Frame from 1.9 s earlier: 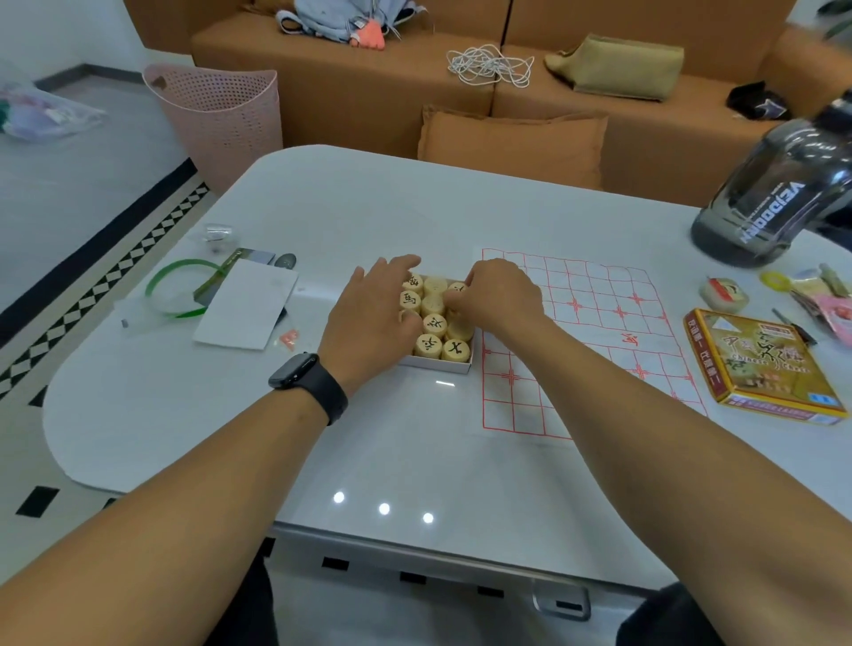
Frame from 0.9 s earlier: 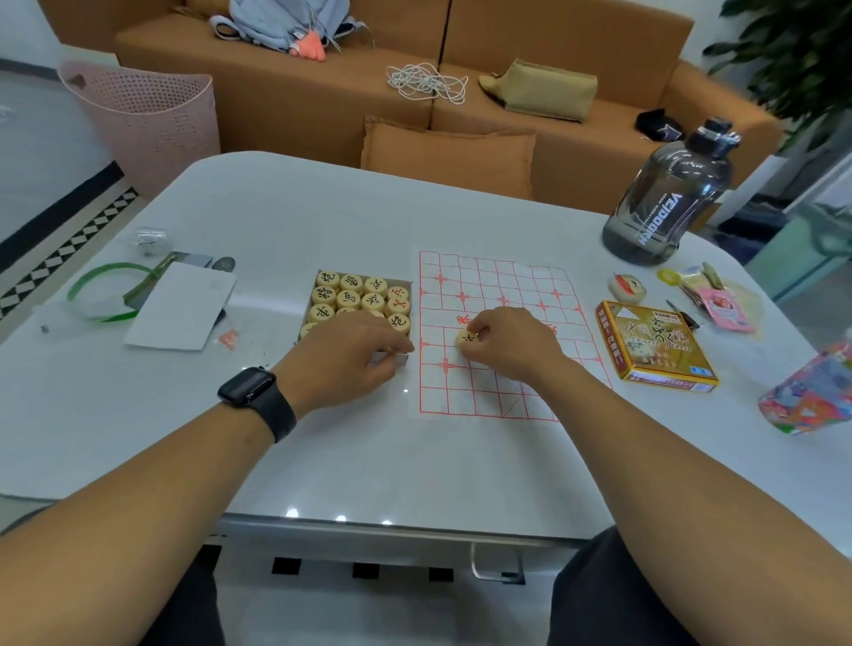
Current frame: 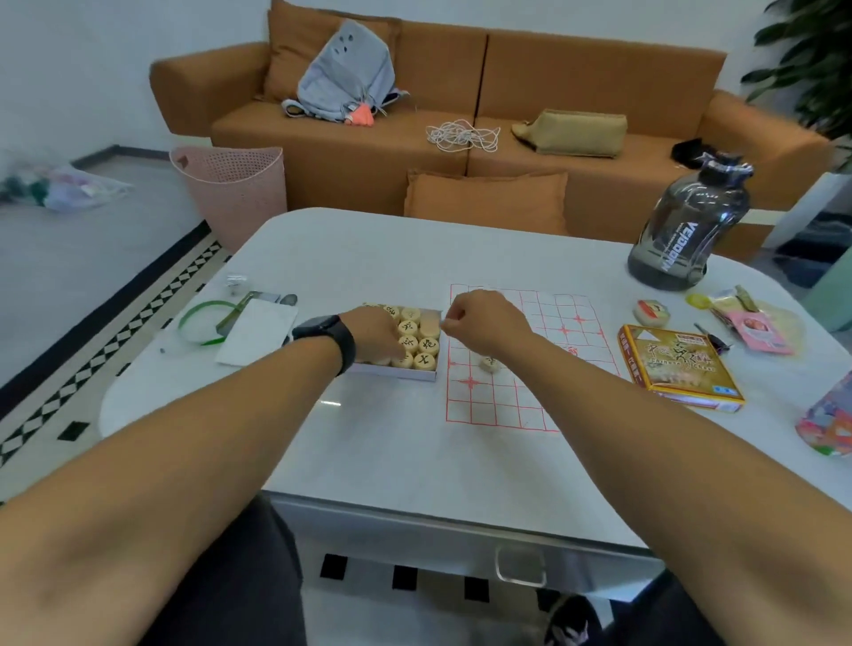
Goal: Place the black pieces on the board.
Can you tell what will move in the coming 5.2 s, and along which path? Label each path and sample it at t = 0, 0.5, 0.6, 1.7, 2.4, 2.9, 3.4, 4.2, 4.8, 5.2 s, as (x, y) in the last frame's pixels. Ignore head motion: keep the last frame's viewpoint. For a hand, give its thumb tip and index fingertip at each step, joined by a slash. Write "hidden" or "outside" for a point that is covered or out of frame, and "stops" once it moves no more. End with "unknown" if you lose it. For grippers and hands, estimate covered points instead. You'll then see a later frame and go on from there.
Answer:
round wooden black soldier piece: hidden hidden hidden (521, 344) (523, 359) (530, 364) hidden hidden hidden hidden
round wooden black cannon piece: hidden hidden hidden hidden hidden hidden hidden (422, 346) (461, 341) (497, 371)
left hand: (398, 345)/(389, 346) (414, 318)/(399, 318) (415, 323)/(399, 324) (477, 358)/(466, 346) (464, 360)/(458, 341) (455, 336)/(459, 323) (401, 323)/(408, 315) (382, 337)/(388, 328) (406, 341)/(389, 345) (449, 341)/(442, 335)
right hand: (444, 319)/(449, 323) (423, 309)/(408, 304) (424, 312)/(406, 310) (512, 346)/(519, 333) (518, 362)/(522, 346) (523, 372)/(530, 353) (481, 345)/(486, 321) (430, 351)/(413, 337) (454, 344)/(465, 338) (491, 377)/(499, 365)

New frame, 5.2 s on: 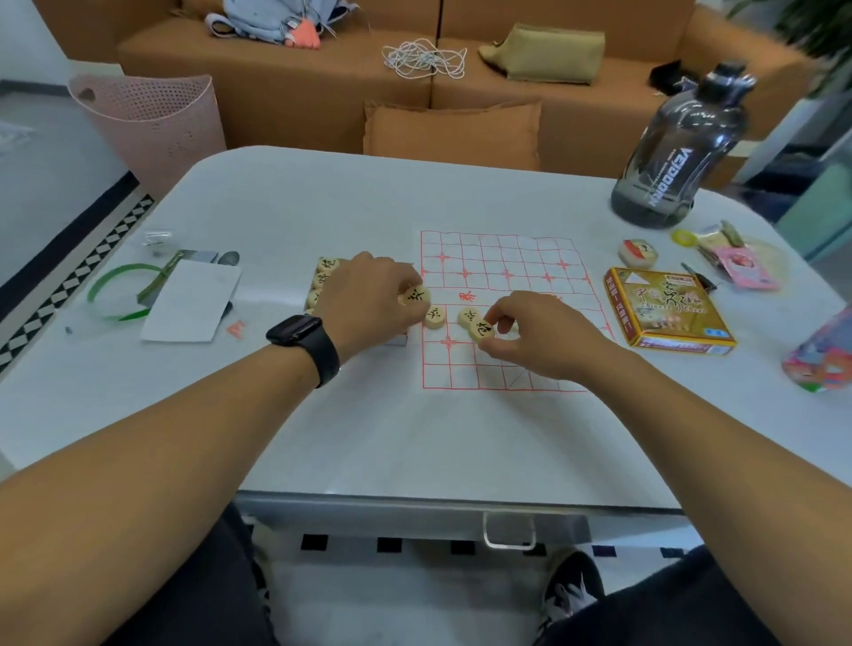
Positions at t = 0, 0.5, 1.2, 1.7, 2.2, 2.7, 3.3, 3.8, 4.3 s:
round wooden black cannon piece: (482, 328) (534, 360) (458, 335) (442, 337) stops
round wooden black soldier piece: (417, 296) (455, 364) (420, 351) (415, 339) (452, 325) (463, 325) (573, 321) stops
left hand: (425, 297)/(417, 290) (461, 365)/(461, 348) (426, 354)/(423, 335) (425, 346)/(423, 326) (457, 333)/(444, 311) (470, 349)/(464, 303) (467, 352)/(462, 341) (462, 348)/(456, 340) (327, 294)/(332, 284)
right hand: (476, 336)/(484, 321) (530, 366)/(535, 350) (452, 339)/(465, 324) (442, 325)/(460, 316) (457, 330)/(460, 319) (459, 329)/(468, 324) (569, 321)/(570, 305) (539, 306)/(546, 283) (373, 312)/(379, 307)

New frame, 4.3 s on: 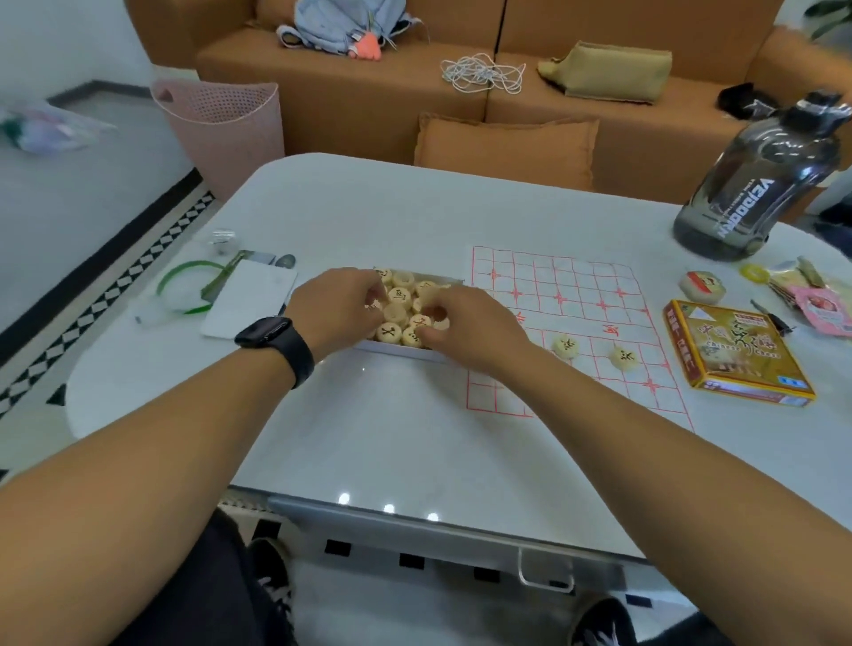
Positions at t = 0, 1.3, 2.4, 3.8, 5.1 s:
round wooden black chariot piece: hidden (372, 312) (470, 400) stops
round wooden black horse piece: hidden hidden (524, 391) (564, 372) (672, 429)
left hand: (377, 306)/(382, 296) (375, 311)/(361, 308) (483, 402)/(475, 380) (487, 375)/(488, 371) (549, 406)/(554, 403)
right hand: (421, 328)/(427, 323) (392, 301)/(418, 298) (510, 401)/(529, 396) (547, 384)/(561, 362) (649, 439)/(682, 423)

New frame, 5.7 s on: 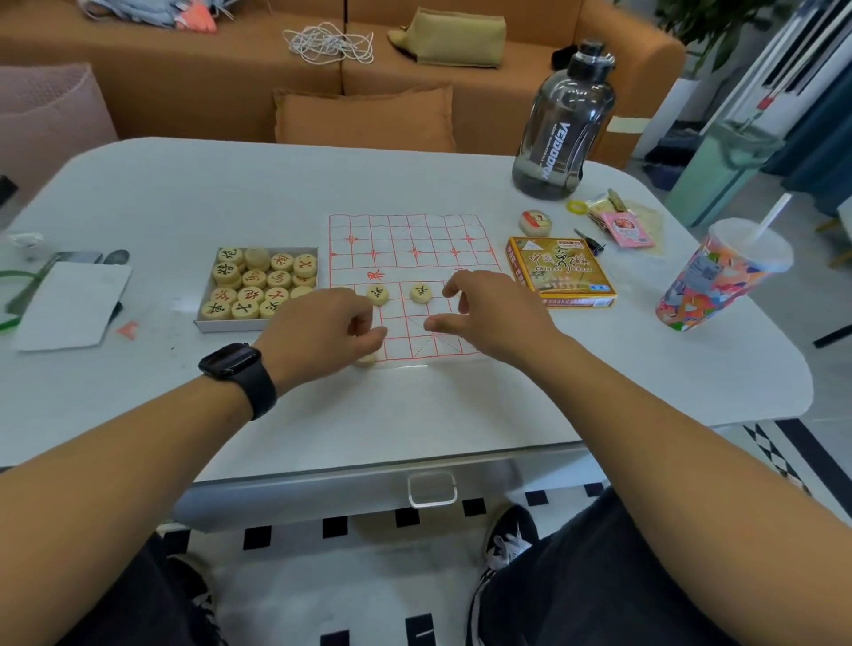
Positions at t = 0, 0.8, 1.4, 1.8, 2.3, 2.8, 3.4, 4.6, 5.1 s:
round wooden black soldier piece: hidden hidden (291, 296) (390, 283) (490, 287) (509, 290) stops
round wooden black advisor piece: hidden (299, 299) (339, 284) (448, 295) (523, 336) (529, 339) (479, 335) hidden hidden
left hand: (384, 327)/(358, 339) (269, 301)/(268, 289) (289, 299)/(281, 292) (401, 281)/(386, 274) (508, 286)/(484, 281) (519, 286)/(497, 291) (434, 290)/(422, 311) (254, 305)/(260, 294) (202, 298)/(219, 290)
right hand: (422, 319)/(444, 289) (289, 301)/(297, 300) (329, 288)/(329, 273) (436, 298)/(441, 289) (513, 337)/(517, 326) (523, 340)/(524, 326) (472, 334)/(472, 321) (309, 301)/(309, 290) (230, 307)/(240, 309)

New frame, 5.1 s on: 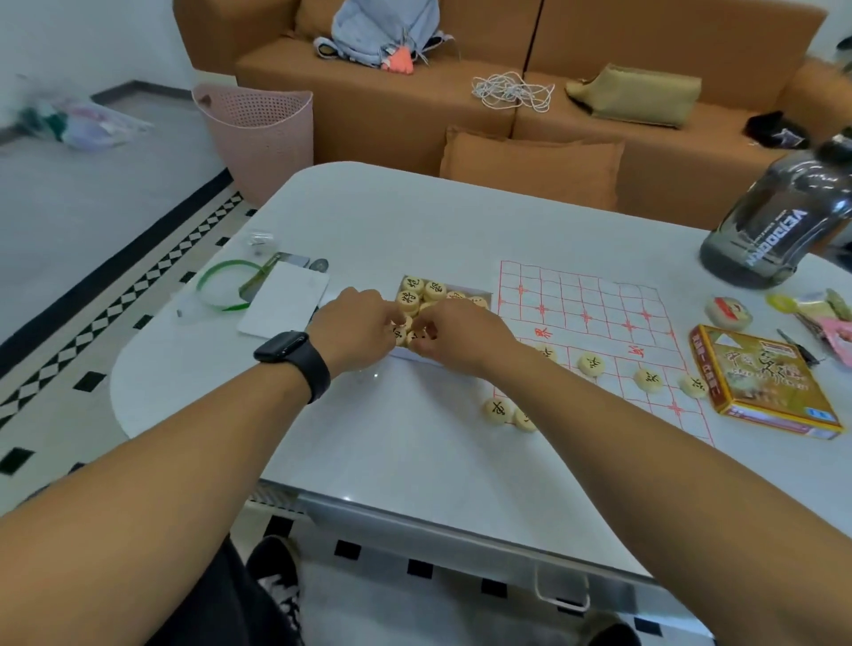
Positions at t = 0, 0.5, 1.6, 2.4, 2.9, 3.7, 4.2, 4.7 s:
round wooden black advisor piece: hidden (461, 327) (577, 428) stops
round wooden black chariot piece: hidden (419, 322) (539, 399) (576, 399) (677, 419) (730, 462) stops
left hand: (395, 325)/(406, 319) (424, 330)/(420, 318) (553, 402)/(550, 384) (580, 414)/(582, 365) (594, 435)/(608, 404) (598, 451)/(609, 435) (573, 392)/(576, 394) (472, 362)/(471, 351)
right hand: (415, 338)/(419, 340) (452, 334)/(457, 326) (578, 433)/(576, 409) (579, 415)/(577, 387) (675, 433)/(684, 410) (728, 467)/(739, 452) (673, 386)/(677, 369) (518, 348)/(517, 341)

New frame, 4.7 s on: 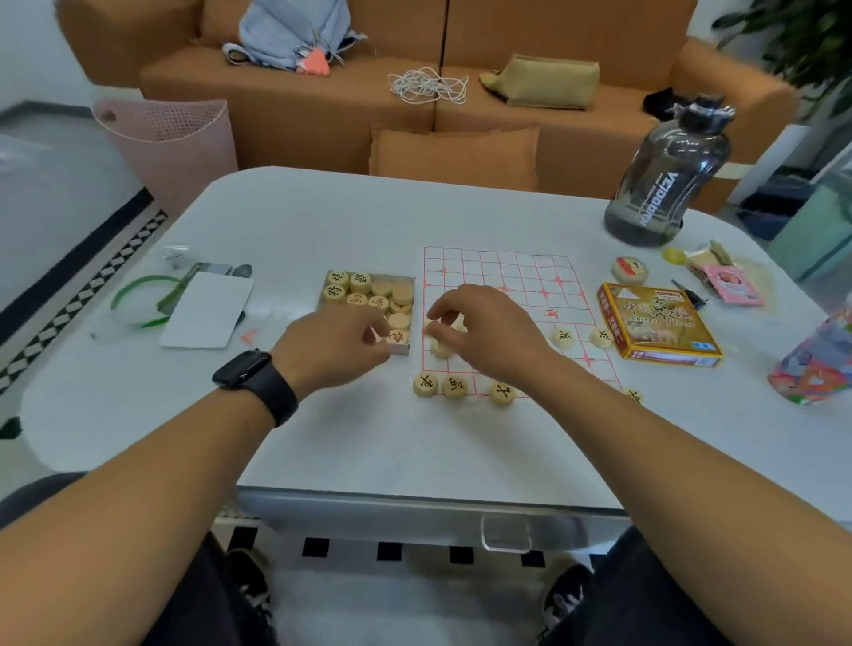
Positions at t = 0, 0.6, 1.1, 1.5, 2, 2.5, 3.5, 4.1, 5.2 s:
round wooden black general piece: hidden hidden (335, 292) (375, 287) (499, 367) (529, 386) stops
round wooden black elephant piece: (359, 281) (359, 281) (359, 281) (359, 281) (359, 281) (359, 281) (359, 281) (362, 279) (453, 315)
left hand: (389, 341)/(390, 332) (344, 315)/(345, 301) (341, 298)/(327, 289) (383, 294)/(373, 276) (510, 375)/(497, 351) (538, 395)/(524, 374) (403, 328)/(406, 325) (333, 300)/(332, 288) (366, 291)/(357, 274)
right hand: (429, 321)/(429, 315) (385, 300)/(384, 304) (380, 297)/(382, 308) (417, 311)/(419, 319) (528, 340)/(527, 340) (568, 355)/(565, 356) (476, 301)/(476, 307) (356, 279)/(365, 264) (443, 318)/(450, 301)

